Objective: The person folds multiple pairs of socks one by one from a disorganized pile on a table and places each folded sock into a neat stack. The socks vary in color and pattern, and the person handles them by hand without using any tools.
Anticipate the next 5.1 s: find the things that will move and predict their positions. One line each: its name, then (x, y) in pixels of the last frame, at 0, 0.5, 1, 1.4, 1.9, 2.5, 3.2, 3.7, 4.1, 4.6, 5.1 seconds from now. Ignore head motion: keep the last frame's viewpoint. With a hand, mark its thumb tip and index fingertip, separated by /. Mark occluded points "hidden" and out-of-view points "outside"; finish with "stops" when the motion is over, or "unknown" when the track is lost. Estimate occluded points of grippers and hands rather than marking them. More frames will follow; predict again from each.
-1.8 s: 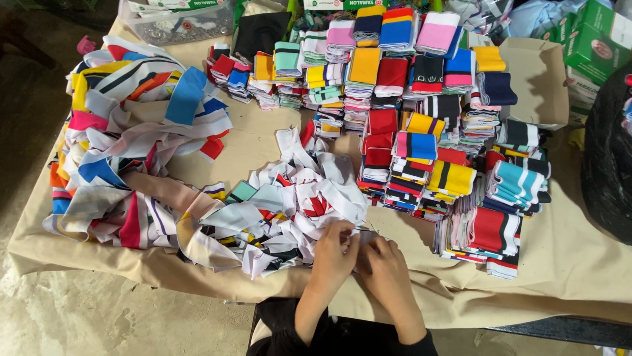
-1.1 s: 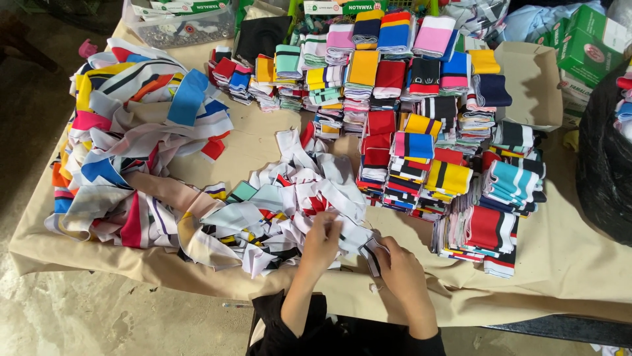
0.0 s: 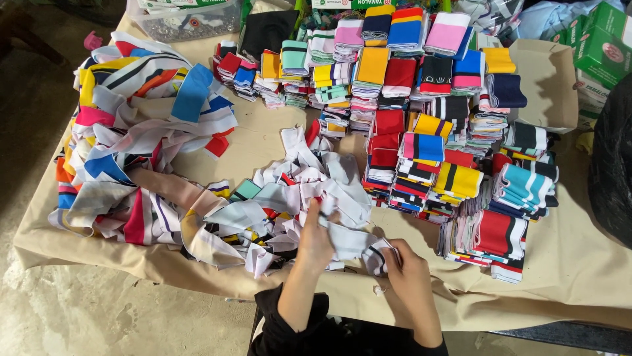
white sock with black stripe: (355, 244) (359, 232) (359, 232) (371, 254) (368, 241) (373, 232) (372, 229) (372, 227) (374, 223) (379, 232) (373, 225)
left hand: (314, 199)/(333, 199) (336, 212)/(345, 211) (335, 210)/(338, 203) (347, 217)/(363, 213) (365, 235)/(365, 214) (365, 223)/(376, 199) (366, 217)/(353, 201) (362, 217)/(369, 222) (362, 218)/(369, 213) (351, 213)/(374, 214) (365, 219)/(367, 214)
right hand: (384, 251)/(385, 250) (376, 247)/(374, 250) (388, 258)/(388, 260) (381, 258)/(376, 254) (375, 236)/(373, 232) (376, 232)/(375, 223) (382, 220)/(381, 221) (383, 224)/(379, 215) (384, 226)/(378, 216) (395, 221)/(386, 229) (389, 231)/(390, 202)

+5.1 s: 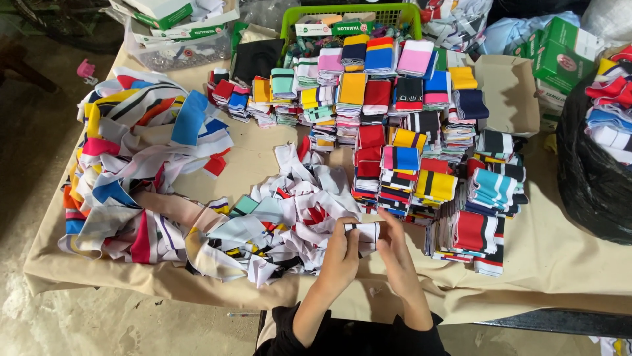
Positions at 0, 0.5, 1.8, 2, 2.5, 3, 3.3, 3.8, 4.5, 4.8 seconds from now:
left hand: (356, 229)/(358, 224) (371, 243)/(360, 216) (358, 225)/(360, 225) (361, 229)/(364, 222) (373, 237)/(370, 219) (359, 225)/(355, 240) (366, 232)/(367, 232) (361, 229)/(361, 236) (355, 226)/(362, 222) (361, 236)/(361, 238)
right hand: (379, 239)/(379, 211) (375, 239)/(370, 232) (367, 238)/(363, 211) (370, 236)/(366, 211) (380, 234)/(377, 228) (382, 226)/(382, 218) (381, 232)/(380, 223) (384, 238)/(371, 233) (369, 239)/(367, 227) (380, 234)/(377, 227)

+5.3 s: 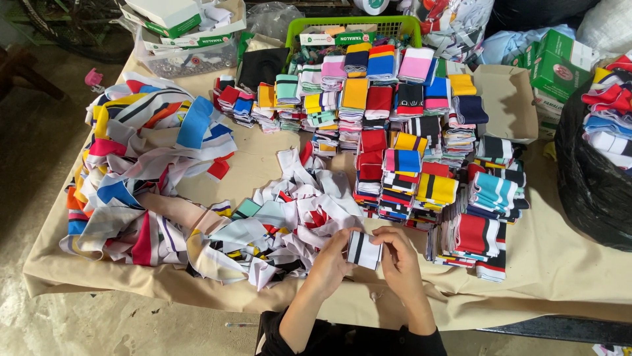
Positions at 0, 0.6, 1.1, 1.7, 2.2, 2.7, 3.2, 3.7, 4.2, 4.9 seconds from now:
white sock with black stripe: (364, 250) (363, 240) (367, 241) (449, 193) (442, 189) (435, 184) stops
mint green sock with black stripe: (245, 216) (245, 216) (245, 216) (245, 216) (245, 216) (245, 216) (245, 216) (245, 216) (250, 207) (298, 209)
left hand: (348, 230)/(363, 231) (354, 240)/(354, 224) (361, 246)/(365, 244) (361, 255)/(364, 238) (351, 255)/(356, 240) (350, 254)/(355, 240) (337, 242)/(333, 226) (308, 226)/(310, 209) (268, 206)/(241, 201) (301, 212)/(302, 214)
right hand: (385, 247)/(373, 243) (370, 248)/(368, 246) (374, 248)/(371, 243) (461, 196)/(459, 199) (450, 190)/(465, 182) (454, 201)/(462, 188) (448, 210)/(451, 188) (377, 242)/(368, 232) (371, 246)/(363, 238) (369, 248)/(361, 240)

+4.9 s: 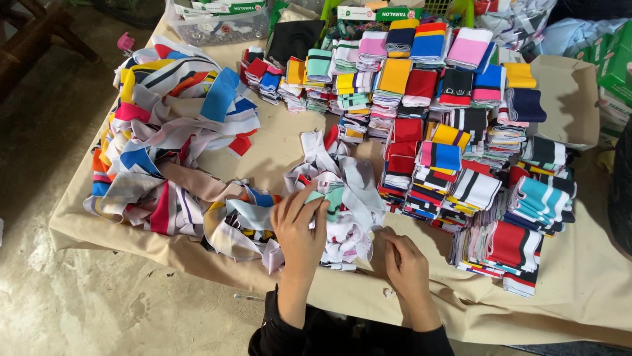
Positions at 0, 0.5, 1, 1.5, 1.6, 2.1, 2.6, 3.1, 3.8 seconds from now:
mint green sock with black stripe: (326, 201) (362, 250) (375, 245) (360, 236) (361, 238) (369, 240) (372, 240) (379, 245) (383, 237)
left hand: (325, 202)/(326, 203) (392, 277)/(379, 244) (329, 245)/(331, 221) (312, 218)/(316, 206) (299, 212)/(321, 208) (324, 210)/(318, 206) (335, 217)/(338, 212) (366, 239)/(364, 218) (379, 221)/(367, 201)
right hand: (390, 244)/(381, 235) (394, 254)/(394, 254) (418, 250)/(419, 262) (401, 253)/(405, 258) (404, 253)/(407, 257) (422, 254)/(421, 260) (404, 252)/(409, 242) (379, 249)/(379, 246) (392, 235)/(388, 227)

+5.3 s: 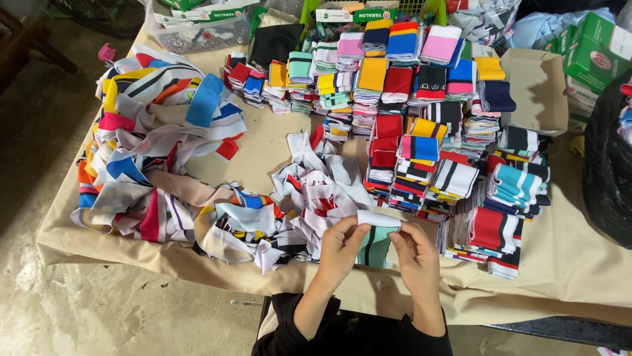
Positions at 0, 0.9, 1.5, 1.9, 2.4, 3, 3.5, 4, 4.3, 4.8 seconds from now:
mint green sock with black stripe: (376, 237) (376, 241) (379, 248) (378, 249) (377, 241) (388, 224) (380, 229) (380, 243) (378, 247) (376, 240)
left hand: (366, 226)/(372, 223) (366, 226)/(372, 224) (366, 232)/(373, 228) (362, 227)/(371, 236) (373, 227)/(375, 224) (382, 205)/(387, 200) (376, 228)/(375, 217) (367, 224)/(373, 232) (373, 230)/(366, 247) (371, 229)/(373, 239)
right hand: (393, 236)/(394, 224) (386, 245)/(387, 227) (398, 244)/(387, 245) (407, 239)/(386, 247) (392, 247)/(393, 219) (394, 225)/(391, 213) (388, 228)/(382, 223) (407, 237)/(386, 242) (404, 240)/(383, 245) (384, 236)/(383, 216)

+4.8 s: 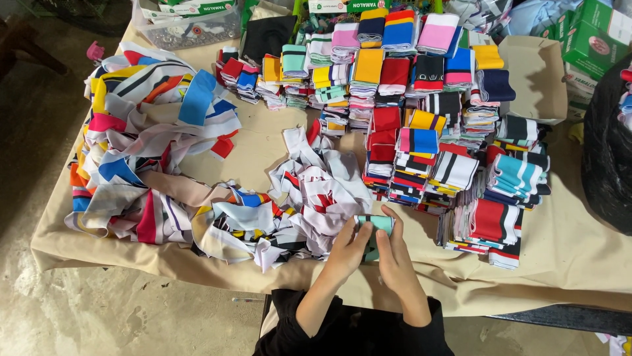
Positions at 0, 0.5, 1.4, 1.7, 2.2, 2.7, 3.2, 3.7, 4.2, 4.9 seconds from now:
mint green sock with black stripe: (374, 232) (374, 236) (376, 240) (377, 242) (373, 233) (372, 237) (375, 243) (374, 235) (417, 234) (496, 225)
left hand: (369, 221)/(370, 231) (369, 228)/(371, 225) (359, 226)/(370, 227) (372, 232)/(373, 234) (361, 224)/(365, 222) (363, 229)/(366, 218) (352, 224)/(364, 222) (365, 234)/(364, 215) (405, 226)/(410, 219) (490, 210)/(477, 196)
right hand: (382, 228)/(380, 208) (383, 234)/(382, 237) (397, 234)/(381, 240) (399, 237)/(391, 250) (380, 238)/(380, 219) (380, 239)/(381, 218) (393, 239)/(382, 237) (392, 236)/(383, 229) (427, 238)/(430, 224) (515, 222)/(524, 212)

